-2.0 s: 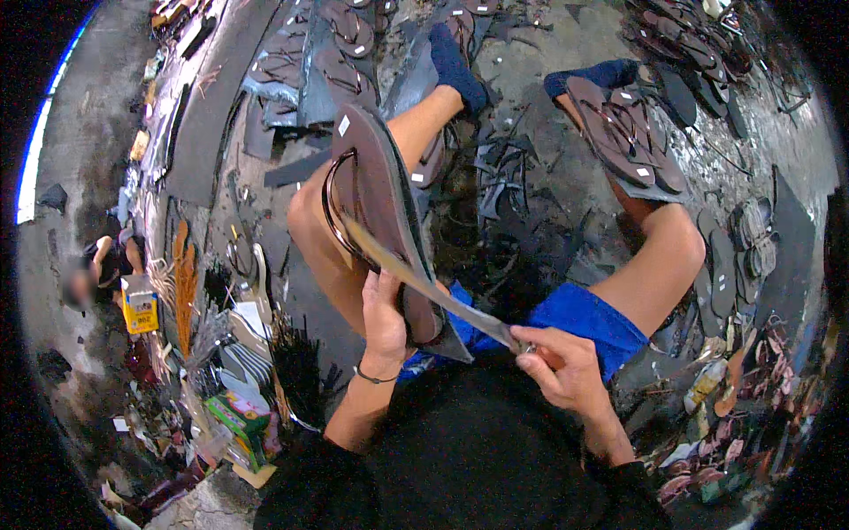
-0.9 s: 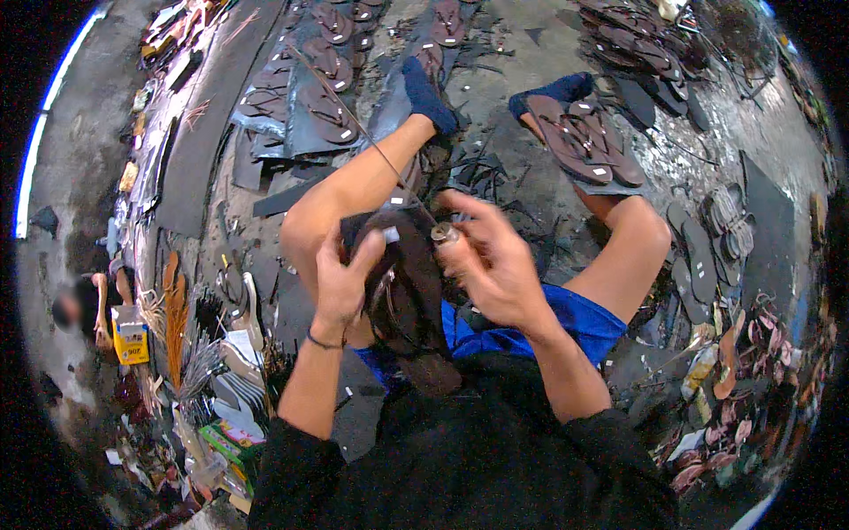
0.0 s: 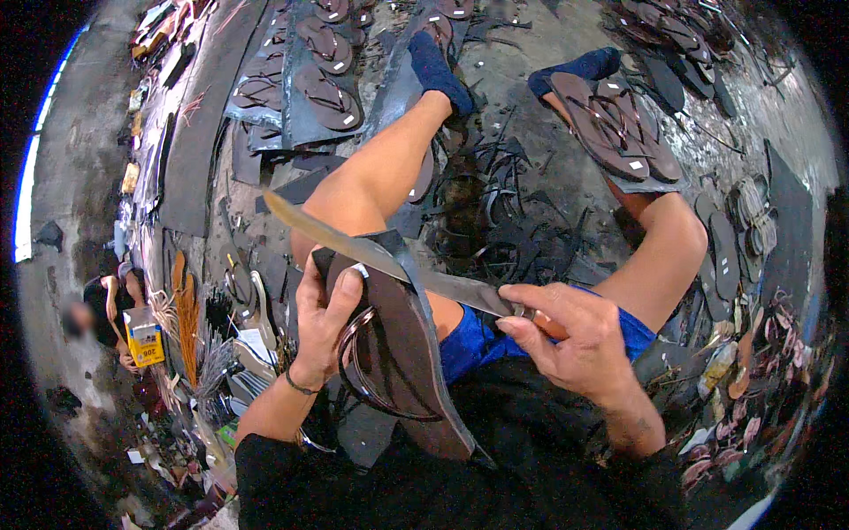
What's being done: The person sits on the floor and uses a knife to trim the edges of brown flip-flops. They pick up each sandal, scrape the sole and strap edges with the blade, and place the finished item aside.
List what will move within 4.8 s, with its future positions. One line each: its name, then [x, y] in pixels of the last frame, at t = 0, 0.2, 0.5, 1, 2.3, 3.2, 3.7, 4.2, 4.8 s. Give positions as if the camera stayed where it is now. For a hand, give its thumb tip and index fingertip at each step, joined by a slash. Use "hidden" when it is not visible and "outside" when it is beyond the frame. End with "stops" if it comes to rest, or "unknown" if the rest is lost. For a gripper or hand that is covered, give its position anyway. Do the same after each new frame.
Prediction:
long knife with wooden handle: [418, 274] [414, 269] [402, 263] [626, 220] [454, 169] [456, 316] [413, 294] [415, 210] [477, 300]
brown flip-flop: [395, 347] [396, 346] [401, 356] [423, 186] [454, 352] [425, 363] [441, 369] [389, 257] [392, 280]
left hand: [350, 270]/[348, 246] [350, 273]/[347, 247] [364, 278]/[359, 252] [419, 214]/[425, 188] [429, 320]/[436, 286] [421, 314]/[426, 294] [468, 316]/[451, 272] [387, 276]/[438, 237] [418, 293]/[438, 274]
right hand: [506, 324]/[514, 292] [501, 317]/[508, 283] [476, 293]/[482, 274] [629, 271]/[624, 250] [483, 275]/[490, 256] [563, 361]/[564, 324] [509, 294]/[496, 259] [522, 309]/[537, 237] [541, 374]/[552, 350]

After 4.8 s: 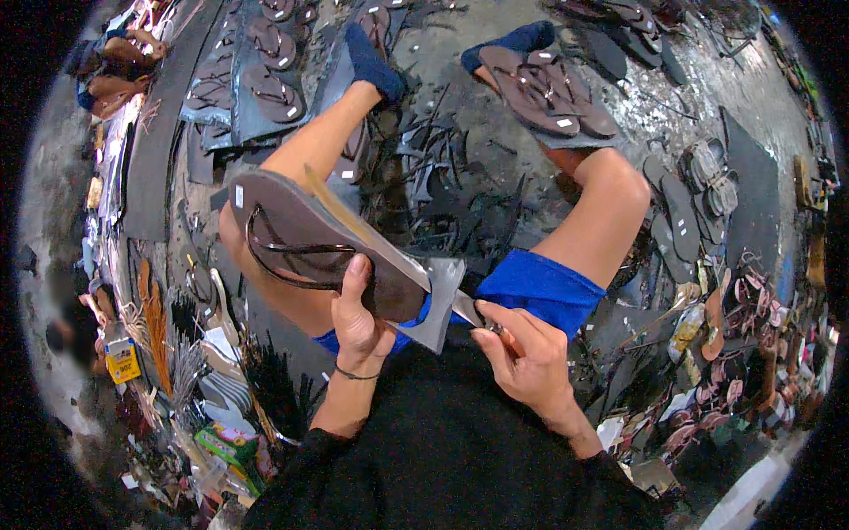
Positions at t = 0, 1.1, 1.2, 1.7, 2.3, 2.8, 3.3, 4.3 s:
long knife with wooden handle: [405, 261] [564, 174] [538, 173] [503, 168] [500, 112] [450, 174] [369, 282] [324, 228]
brown flip-flop: hidden [502, 76] [501, 75] [495, 83] [487, 88] [399, 84] [307, 325] [366, 321]
left hand: [349, 260]/[369, 241] [501, 95]/[503, 104] [501, 93]/[501, 101] [494, 108]/[498, 116] [478, 115]/[482, 121] [359, 188]/[331, 131] [243, 246]/[255, 232] [360, 258]/[354, 232]
right hand: [479, 333]/[487, 307] [548, 232]/[559, 215] [526, 243]/[540, 226] [517, 199]/[531, 203] [489, 162]/[496, 177] [437, 72]/[443, 84] [455, 327]/[453, 301] [415, 257]/[410, 228]

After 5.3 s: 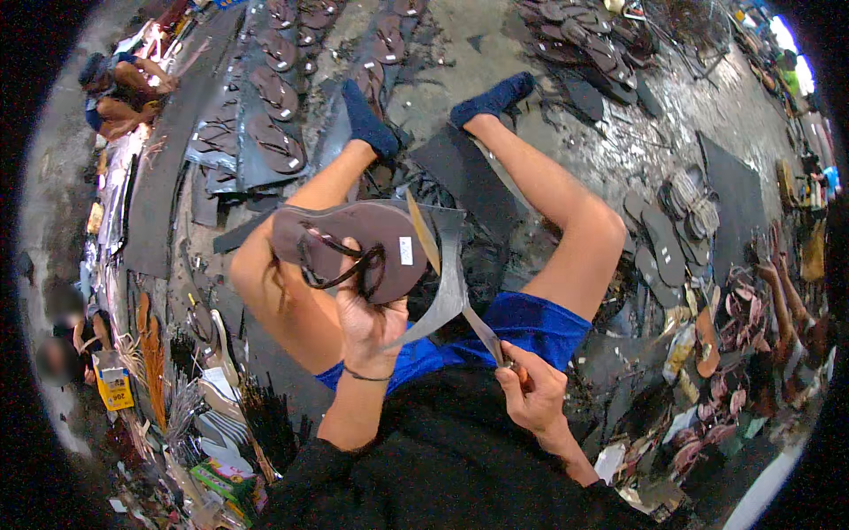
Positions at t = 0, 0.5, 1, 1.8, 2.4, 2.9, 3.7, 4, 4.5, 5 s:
long knife with wooden handle: [464, 305] [395, 319] [361, 333] [335, 189] [379, 322] [323, 288] [484, 235] [437, 295] [403, 316] [445, 201]
brown flip-flop: [352, 249] [357, 321] [338, 334] [371, 348] [324, 363] [341, 354] [347, 246] [340, 253] [340, 302] [389, 256]
left hand: [341, 261]/[355, 239] [362, 335]/[365, 319] [336, 348]/[356, 332] [357, 344]/[354, 300] [304, 300]/[313, 285] [350, 319]/[350, 298] [367, 237]/[377, 223] [352, 249]/[366, 232] [369, 320]/[382, 305] [389, 304]/[406, 287]
right hand: [500, 364]/[508, 343] [450, 360]/[452, 337] [420, 363]/[418, 341] [362, 274]/[372, 249] [459, 352]/[456, 322] [393, 295]/[391, 279] [518, 316]/[526, 292] [489, 357]/[497, 332] [464, 371]/[468, 341] [445, 281]/[448, 285]

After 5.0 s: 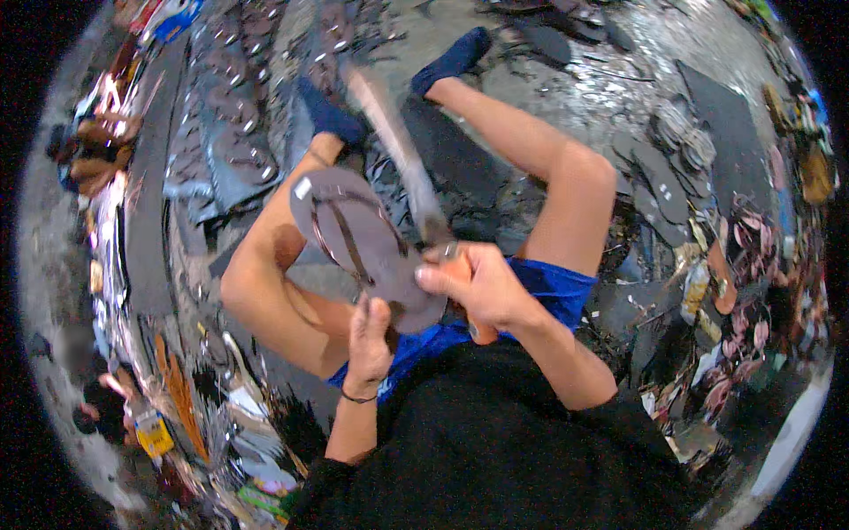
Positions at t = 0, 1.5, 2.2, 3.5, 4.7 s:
long knife with wooden handle: [414, 179] [610, 168] [589, 200] [569, 150] [385, 314]
brown flip-flop: [454, 152] [418, 141] [399, 196] [370, 220] [332, 288]
left hand: [379, 299]/[395, 276] [456, 161]/[432, 143] [405, 206]/[385, 201] [397, 235]/[377, 221] [341, 302]/[346, 283]
right hand: [430, 264]/[436, 266] [593, 206]/[609, 193] [575, 243]/[585, 224] [590, 199]/[598, 144] [462, 357]/[462, 329]

